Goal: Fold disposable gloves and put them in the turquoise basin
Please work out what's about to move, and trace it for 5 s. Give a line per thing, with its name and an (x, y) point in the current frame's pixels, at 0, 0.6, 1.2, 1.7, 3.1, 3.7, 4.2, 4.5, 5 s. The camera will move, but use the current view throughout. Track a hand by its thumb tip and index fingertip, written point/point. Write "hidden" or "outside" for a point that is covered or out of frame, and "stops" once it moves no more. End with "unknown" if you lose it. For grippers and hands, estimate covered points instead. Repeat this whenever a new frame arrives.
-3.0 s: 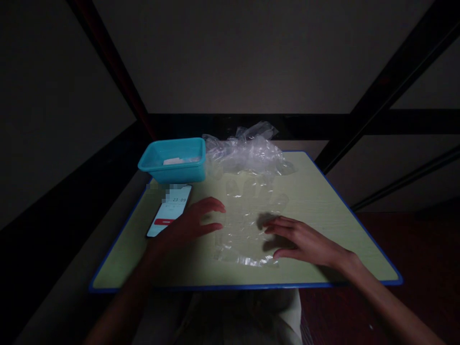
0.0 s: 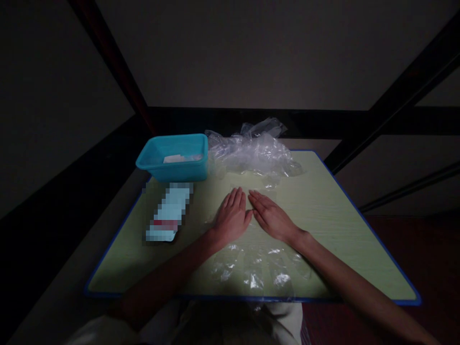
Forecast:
clear disposable plastic glove: (252, 240) (252, 239) (252, 241) (244, 240) (245, 235) stops
left hand: (250, 211)/(245, 194) (251, 212)/(245, 193) (231, 223)/(234, 203) (226, 206)/(232, 193) (254, 245)/(248, 216) (236, 243)/(226, 209) (238, 256)/(226, 209) (236, 251)/(226, 206) (248, 271)/(253, 235)
right hand: (253, 211)/(246, 198) (254, 213)/(249, 195) (255, 214)/(257, 195) (276, 242)/(274, 218) (263, 215)/(264, 196) (228, 232)/(228, 208) (249, 245)/(247, 214) (265, 247)/(262, 216) (274, 208)/(270, 187)

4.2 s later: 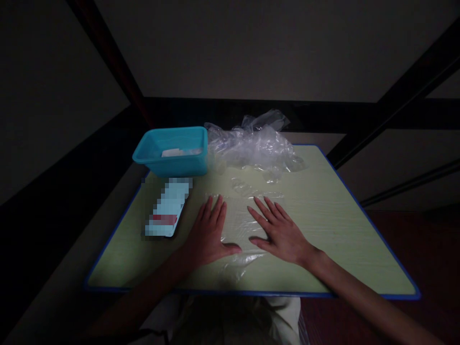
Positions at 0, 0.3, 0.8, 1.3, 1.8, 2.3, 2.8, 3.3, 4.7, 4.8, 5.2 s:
clear disposable plastic glove: (243, 228) (244, 229) (246, 227) (250, 225) (251, 223) (252, 223) (252, 225) (253, 226) stops
left hand: (239, 251)/(227, 205) (236, 246)/(226, 202) (248, 266)/(254, 230) (251, 256)/(256, 213) (241, 189)/(240, 180) (240, 190)/(241, 180) (242, 190)/(242, 188) (246, 188)/(240, 186) (250, 213)/(257, 199) (251, 218)/(257, 200) (253, 225)/(257, 201)
right hand: (250, 241)/(248, 209) (266, 242)/(263, 211) (276, 203)/(271, 182) (275, 198)/(269, 189) (277, 203)/(279, 195) (278, 198)/(282, 195) (279, 198)/(279, 197) (280, 198)/(281, 199) (269, 227)/(259, 197) stops

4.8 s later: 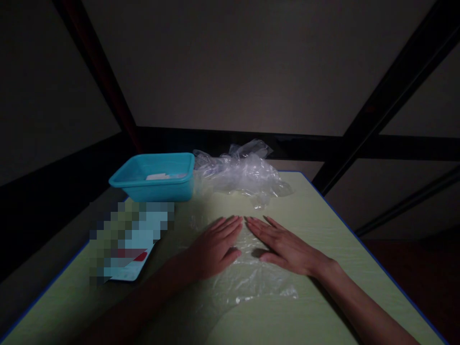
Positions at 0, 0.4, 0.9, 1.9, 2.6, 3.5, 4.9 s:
clear disposable plastic glove: (241, 264) (242, 264) (241, 264) (241, 263) (241, 255) (239, 249) (236, 246)
left hand: (237, 251)/(244, 227) (239, 260)/(244, 229) (241, 269)/(250, 235) (242, 268)/(250, 232) (219, 258)/(220, 256) (210, 285)/(214, 293) (222, 239)/(231, 227)
right hand: (257, 263)/(245, 225) (258, 262)/(247, 224) (271, 257)/(261, 222) (267, 261)/(258, 224) (265, 244)/(256, 221) (248, 265)/(251, 271) (249, 268)/(252, 277)

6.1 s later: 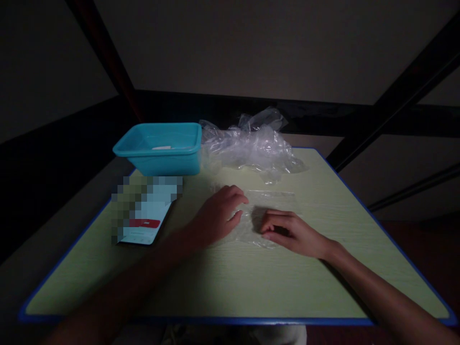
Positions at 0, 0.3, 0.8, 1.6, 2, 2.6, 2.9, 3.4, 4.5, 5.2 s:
clear disposable plastic glove: (249, 218) (250, 215) (249, 213) (249, 213) (253, 217) (254, 217) (255, 216) (254, 216) (253, 230) (250, 230)
left hand: (239, 213)/(248, 210) (262, 263)/(268, 233) (268, 295)/(273, 239) (267, 304)/(280, 249) (258, 239)/(254, 208) (255, 238)/(248, 206) (236, 210)/(237, 189) (221, 208)/(229, 189) (220, 204)/(236, 187) (219, 201)/(237, 183)
right hand: (261, 236)/(266, 241) (268, 220)/(272, 229) (271, 217)/(273, 224) (271, 216)/(273, 223) (276, 210)/(276, 216) (284, 203)/(278, 207) (291, 200)/(276, 194) (291, 201)/(273, 193) (297, 246)/(276, 228) (310, 273)/(281, 262)

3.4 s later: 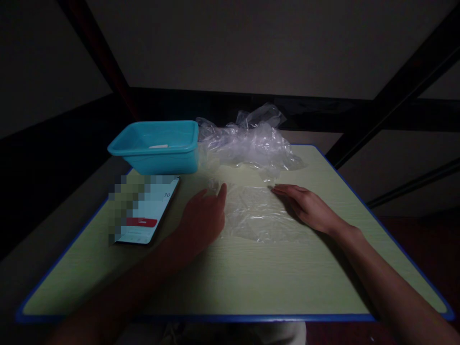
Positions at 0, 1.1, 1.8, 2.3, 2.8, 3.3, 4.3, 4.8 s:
clear disposable plastic glove: (252, 214) (250, 228) (247, 228) (248, 229) (246, 222) (249, 221) (250, 230) (250, 233)
left hand: (218, 206)/(227, 187) (217, 202)/(233, 185) (216, 199)/(234, 181) (205, 208)/(220, 208) (214, 243)/(225, 213) (232, 243)/(239, 222) (222, 257)/(234, 241) (219, 241)/(228, 235)
right hand: (288, 199)/(270, 191) (295, 243)/(273, 225) (307, 270)/(278, 259) (294, 290)/(282, 287) (292, 269)/(278, 266) (292, 258)/(279, 255) (276, 236)/(260, 227) (275, 236)/(259, 229)

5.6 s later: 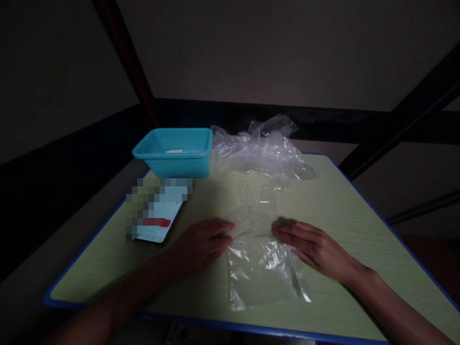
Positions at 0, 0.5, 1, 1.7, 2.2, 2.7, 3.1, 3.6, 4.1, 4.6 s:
clear disposable plastic glove: (259, 240) (257, 236) (251, 219) (250, 206) (250, 203) stops
left hand: (227, 244)/(232, 244) (224, 235)/(231, 240) (226, 213)/(233, 214) (225, 207)/(226, 210) (224, 207)/(225, 201) (232, 222)/(227, 190) (231, 216)/(226, 193) (226, 213)/(223, 195) (225, 215)/(224, 194) (227, 215)/(220, 189)
right hand: (287, 247)/(271, 237) (287, 241)/(271, 235) (274, 215)/(279, 226) (267, 200)/(273, 212) (268, 199)/(267, 203) (268, 209)/(268, 189) (269, 209)/(267, 190) (271, 210)/(268, 193) (270, 204)/(266, 189) (269, 206)/(269, 189)

